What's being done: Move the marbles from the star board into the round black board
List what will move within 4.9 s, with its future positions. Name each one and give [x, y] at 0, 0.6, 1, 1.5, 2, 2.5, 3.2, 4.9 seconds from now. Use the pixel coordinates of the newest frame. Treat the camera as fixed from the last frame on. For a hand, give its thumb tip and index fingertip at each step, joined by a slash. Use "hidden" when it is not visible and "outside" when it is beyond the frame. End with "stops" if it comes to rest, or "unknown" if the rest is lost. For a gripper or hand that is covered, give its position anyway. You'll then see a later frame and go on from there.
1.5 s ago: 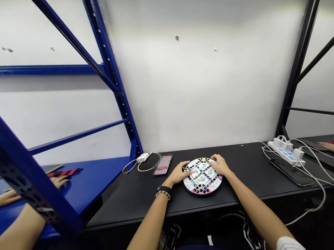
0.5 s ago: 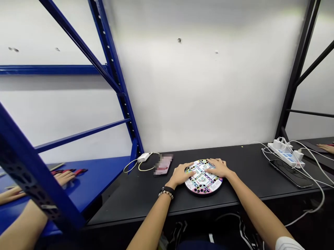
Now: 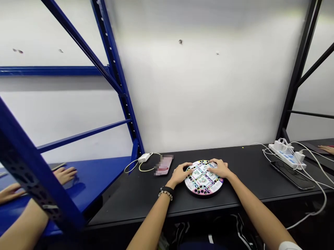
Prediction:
round black board with printed white face: [204, 177] [204, 178] [204, 179] [200, 185] [203, 180] [225, 146] [227, 157] [227, 157]
left hand: [193, 170]/[193, 165] [193, 166]/[192, 162] [194, 169]/[193, 164] [194, 170]/[194, 163] [186, 158]/[187, 159] [192, 165]/[192, 165] [192, 166]/[192, 166] [192, 168]/[193, 168]
right hand: [208, 169]/[209, 163] [210, 164]/[212, 158] [210, 161]/[212, 158] [208, 162]/[210, 160] [212, 158]/[211, 156] [229, 150]/[227, 146] [214, 166]/[217, 167] [215, 168]/[218, 174]

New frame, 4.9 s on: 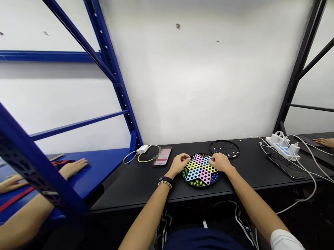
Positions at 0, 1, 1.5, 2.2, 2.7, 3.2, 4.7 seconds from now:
right hand: [212, 160]/[214, 165] [215, 150]/[218, 161] [220, 141]/[222, 148] [222, 141]/[217, 147] [206, 150]/[203, 152] [199, 153]/[201, 155] [205, 154]/[209, 159]

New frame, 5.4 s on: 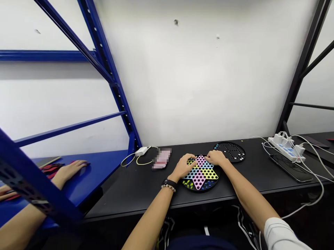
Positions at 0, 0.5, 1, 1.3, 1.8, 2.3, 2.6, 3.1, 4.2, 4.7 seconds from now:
right hand: [204, 157]/[209, 162] [207, 157]/[211, 163] [223, 146]/[223, 152] [215, 148]/[216, 149] [203, 159]/[208, 162] [205, 156]/[203, 157] [204, 156]/[205, 159] [200, 161]/[200, 158] [200, 158]/[203, 164] [204, 158]/[207, 165]

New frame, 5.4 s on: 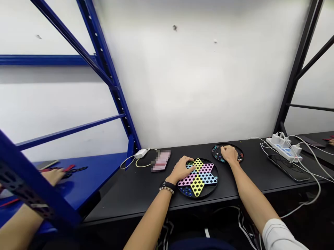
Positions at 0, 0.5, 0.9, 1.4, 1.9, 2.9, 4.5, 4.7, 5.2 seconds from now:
handful of green marbles: [183, 181] [183, 181] [183, 181] [183, 181] [183, 181] [183, 181] [207, 160] stops
left hand: [195, 166]/[194, 161] [195, 162]/[195, 162] [195, 162]/[193, 165] [195, 160]/[194, 166] [195, 160]/[194, 166] [192, 162]/[189, 169] [205, 150]/[205, 155] [191, 158]/[191, 162] [194, 165]/[191, 167]
right hand: [223, 147]/[222, 153] [204, 155]/[206, 159] [204, 157]/[207, 162] [204, 157]/[207, 162] [205, 157]/[207, 162] [198, 159]/[197, 161] [205, 151]/[203, 153] [209, 151]/[207, 153] [209, 150]/[206, 154]

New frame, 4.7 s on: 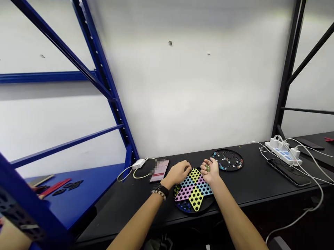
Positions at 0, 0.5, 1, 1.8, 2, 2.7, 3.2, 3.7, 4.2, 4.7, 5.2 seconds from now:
handful of green marbles: [208, 168] [207, 169] [206, 170] [204, 171] [204, 171] [203, 172] [203, 171] [202, 172] stops
left hand: [190, 166]/[191, 170] [194, 174]/[191, 176] [193, 174]/[191, 178] [192, 174]/[191, 177] [192, 175]/[191, 177] [192, 165]/[191, 169] [192, 167]/[195, 168] [183, 172]/[189, 175] [187, 172]/[191, 176] [189, 173]/[190, 175] [202, 166]/[203, 165]
right hand: [209, 158]/[206, 161] [208, 158]/[206, 162] [207, 158]/[205, 162] [205, 158]/[202, 162] [204, 158]/[201, 163] [202, 160]/[201, 164] [203, 161]/[203, 165] [203, 160]/[199, 164] [203, 160]/[198, 163] [203, 161]/[197, 163] [199, 161]/[200, 167]

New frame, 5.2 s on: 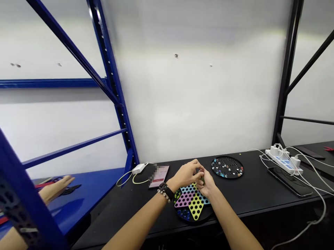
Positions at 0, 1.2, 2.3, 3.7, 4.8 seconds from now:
colorful star checkers board: [195, 199] [200, 187] [200, 187] [199, 190] [200, 182]
handful of green marbles: [201, 179] [227, 168] [232, 170] stops
handful of dark blue marbles: [184, 215] [184, 215] [186, 197] hidden [223, 170]
left hand: [202, 171]/[203, 170] [188, 177]/[186, 176] [187, 177]/[184, 184] [210, 167]/[207, 168] [194, 192]/[193, 180]
right hand: [200, 167]/[200, 172] [215, 167]/[217, 169] [212, 171]/[215, 175] [205, 164]/[200, 168] [210, 170]/[211, 170]

